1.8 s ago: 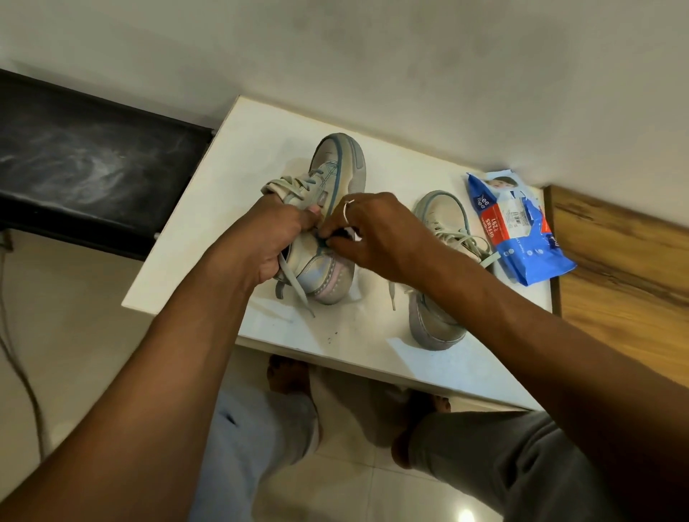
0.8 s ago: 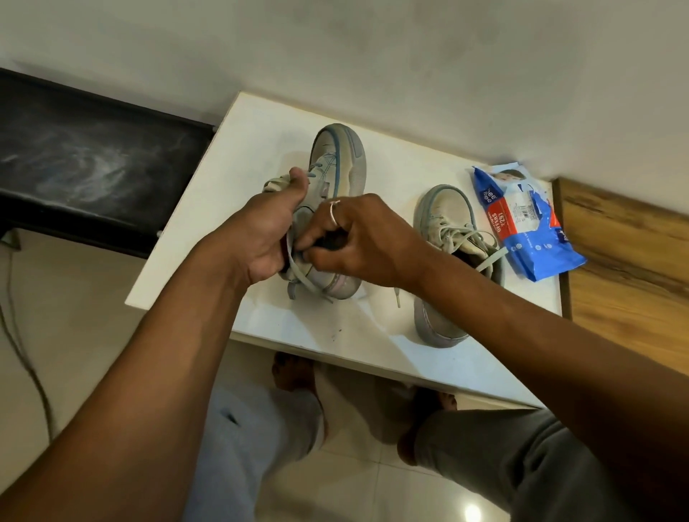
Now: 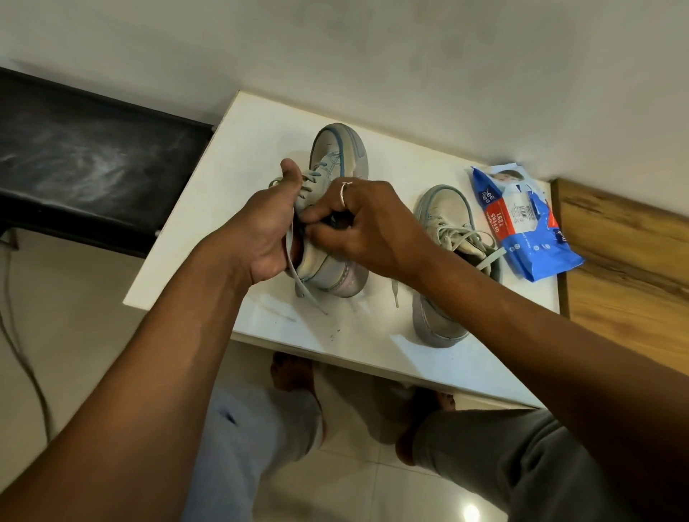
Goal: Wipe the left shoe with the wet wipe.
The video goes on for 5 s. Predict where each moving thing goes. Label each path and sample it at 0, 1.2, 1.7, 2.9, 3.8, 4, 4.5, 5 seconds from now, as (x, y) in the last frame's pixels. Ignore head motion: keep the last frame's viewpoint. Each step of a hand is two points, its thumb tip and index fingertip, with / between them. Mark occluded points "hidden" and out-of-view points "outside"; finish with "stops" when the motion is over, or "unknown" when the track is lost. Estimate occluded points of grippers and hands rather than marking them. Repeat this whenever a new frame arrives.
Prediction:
grey sneaker with blue and pink trim: (326, 194) (329, 205) (329, 210) (332, 210) (333, 210) (328, 213) stops
crumpled blue wet wipe: hidden (322, 235) (320, 188) (334, 195) (330, 171) (312, 197) (325, 182) (330, 193)
left hand: (295, 158)/(342, 183) (307, 212)/(322, 211) (309, 212)/(322, 208) (315, 212)/(327, 204) (316, 214)/(329, 205) (307, 216)/(318, 208) (310, 215)/(322, 206) (311, 216)/(326, 210)
right hand: (312, 228)/(304, 218) (328, 238)/(319, 219) (324, 179)/(321, 170) (336, 189)/(330, 187) (332, 163)/(329, 164) (319, 190)/(316, 189) (327, 177)/(329, 174) (334, 192)/(335, 188)

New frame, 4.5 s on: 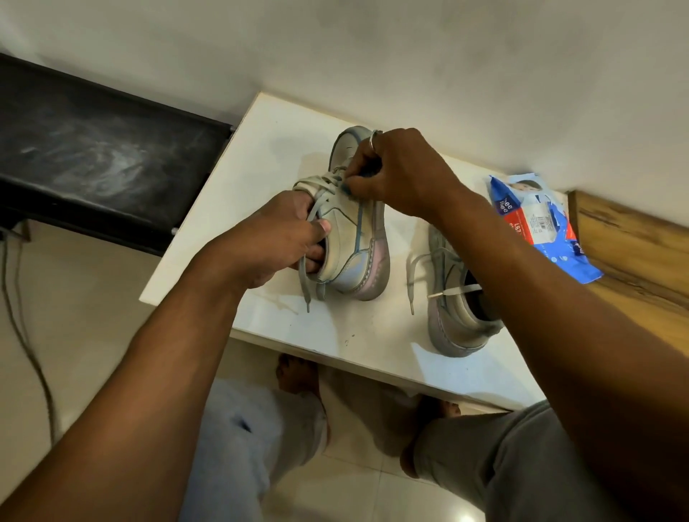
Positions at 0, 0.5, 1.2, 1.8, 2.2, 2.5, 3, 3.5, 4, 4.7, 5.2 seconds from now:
grey sneaker with blue and pink trim: (348, 213) (348, 215) (353, 215) (352, 216) (354, 218) (359, 217) (360, 214) (363, 210) (360, 207) (365, 210) (356, 175)
crumpled blue wet wipe: (346, 185) (351, 196) (359, 156) (350, 178) (350, 184) (362, 160) (349, 242) (351, 234) (354, 219) (378, 199) (400, 181)
left hand: (330, 218)/(342, 209) (332, 220)/(346, 214) (334, 221)/(347, 209) (337, 222)/(349, 212) (338, 223)/(349, 214) (344, 222)/(356, 213) (344, 218)/(353, 214) (348, 216)/(356, 219) (344, 216)/(356, 217) (395, 229)/(370, 226) (329, 142)/(363, 153)
right hand: (349, 180)/(350, 178) (355, 196)/(357, 192) (365, 145)/(368, 145) (360, 174)/(352, 168) (358, 183)/(354, 180) (372, 154)/(367, 151) (358, 244)/(351, 238) (361, 232)/(356, 222) (362, 218)/(355, 210) (385, 239)/(373, 236) (418, 184)/(414, 166)

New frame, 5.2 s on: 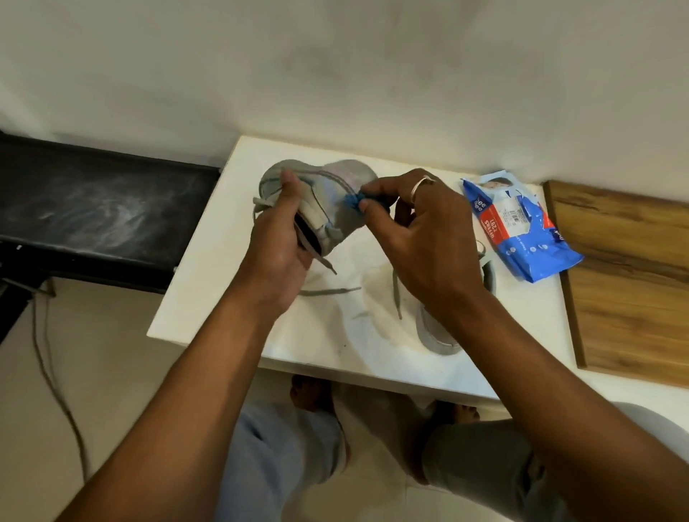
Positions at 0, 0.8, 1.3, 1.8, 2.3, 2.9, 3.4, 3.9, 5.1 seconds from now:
grey sneaker with blue and pink trim: (320, 199) (294, 173) (283, 163) (277, 150) (279, 157) (293, 163) (285, 162) (278, 163) (302, 162)
crumpled blue wet wipe: (354, 200) (338, 187) (331, 174) (338, 155) (349, 173) (332, 179) (332, 162) (342, 153) (329, 174)
left hand: (289, 175)/(325, 180) (337, 198)/(334, 176) (351, 199)/(332, 173) (359, 210)/(337, 183) (349, 199)/(334, 173) (327, 189)/(307, 161) (347, 193)/(324, 162) (355, 200)/(338, 179) (326, 185)/(312, 158)
right hand: (370, 201)/(365, 185) (350, 184)/(349, 176) (341, 165)/(338, 166) (353, 135)/(354, 146) (361, 161)/(360, 160) (349, 177)/(342, 159) (345, 151)/(338, 139) (350, 145)/(344, 134) (349, 169)/(343, 153)

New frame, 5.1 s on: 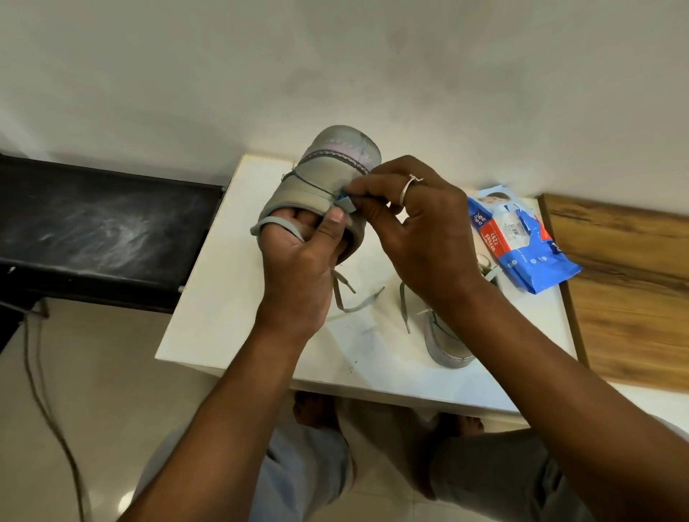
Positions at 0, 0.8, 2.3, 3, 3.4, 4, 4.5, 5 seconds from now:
grey sneaker with blue and pink trim: (318, 185) (297, 180) (268, 188) (286, 179) (292, 178) (294, 184) (288, 185) (283, 184)
crumpled blue wet wipe: (343, 196) (323, 201) (307, 217) (314, 204) (311, 208) (334, 224) (333, 216) (321, 201)
left hand: (341, 208)/(326, 181) (304, 193)/(299, 182) (221, 184)/(252, 173) (315, 210)/(310, 171) (331, 218)/(322, 173) (333, 240)/(317, 176) (322, 237)/(313, 177) (323, 231)/(314, 181)
right hand: (363, 192)/(357, 176) (341, 195)/(341, 179) (317, 210)/(311, 202) (328, 195)/(315, 179) (327, 196)/(318, 181) (341, 218)/(337, 205) (340, 210)/(335, 203) (332, 192)/(325, 188)

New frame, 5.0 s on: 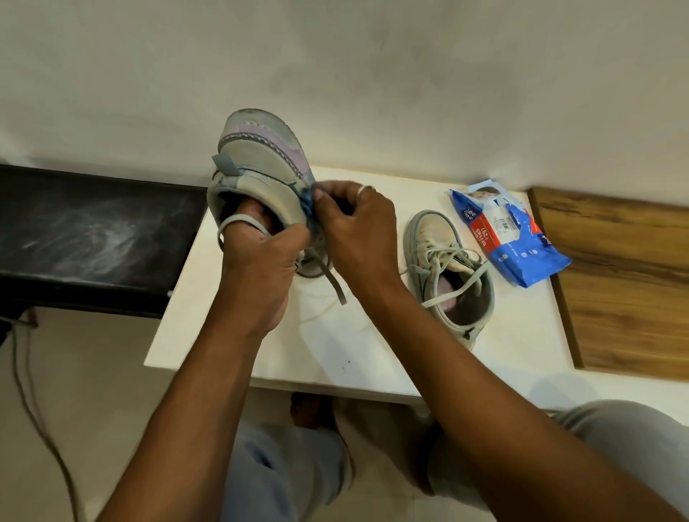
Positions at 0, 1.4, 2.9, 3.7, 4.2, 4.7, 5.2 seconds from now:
grey sneaker with blue and pink trim: (267, 183) (269, 176) (323, 240) (295, 252) (296, 264) (276, 280) (278, 289)
crumpled blue wet wipe: (308, 200) (286, 173) (325, 204) (315, 225) (330, 245) (293, 255) (302, 260)
left hand: (310, 230)/(299, 180) (320, 209)/(298, 171) (284, 188)/(293, 216) (262, 180)/(276, 220) (272, 197)/(288, 228) (259, 222)/(263, 259) (266, 232)/(261, 267)
right hand: (318, 190)/(312, 187) (302, 172)/(298, 156) (324, 186)/(310, 187) (314, 203)/(300, 200) (330, 233)/(313, 229) (302, 237)/(290, 237) (307, 245)/(295, 248)

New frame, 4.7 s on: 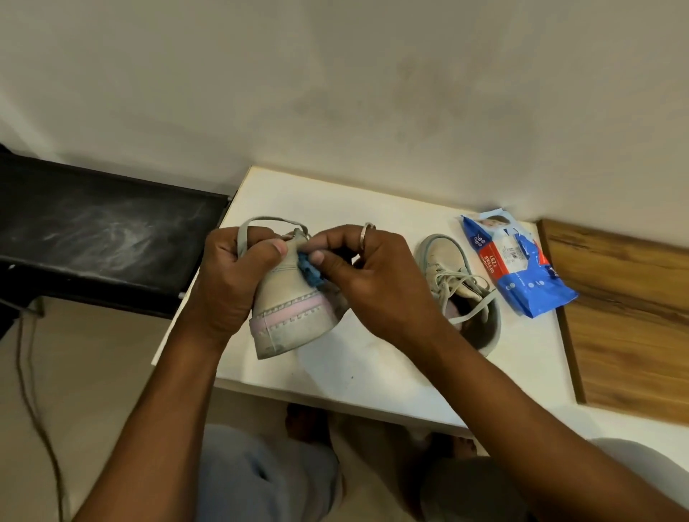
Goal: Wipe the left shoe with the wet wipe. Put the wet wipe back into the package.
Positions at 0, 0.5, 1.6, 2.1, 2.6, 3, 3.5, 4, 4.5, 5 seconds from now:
grey sneaker with blue and pink trim: (293, 293) (295, 302) (347, 307) (363, 288) (371, 282) (375, 279) (379, 275) (368, 282) (368, 283) (371, 273)
crumpled blue wet wipe: (310, 270) (318, 275) (368, 264) (414, 280) (445, 271) (504, 254) (523, 250) (504, 247) (506, 248) hidden
left hand: (282, 237)/(282, 272) (288, 246)/(280, 280) (368, 285)/(351, 294) (376, 333)/(364, 318) (390, 300)/(375, 304) (401, 286)/(377, 278) (399, 279)/(379, 273) (366, 270)/(354, 269) (364, 268)/(352, 268) (395, 283)/(363, 256)
right hand: (320, 253)/(309, 253) (323, 261)/(312, 263) (378, 257)/(368, 250) (425, 276)/(414, 267) (458, 272)/(448, 258) (513, 255)/(513, 246) (536, 251)/(523, 244) (500, 247)/(506, 252) (512, 246)/(505, 236) (536, 238)/(534, 224)

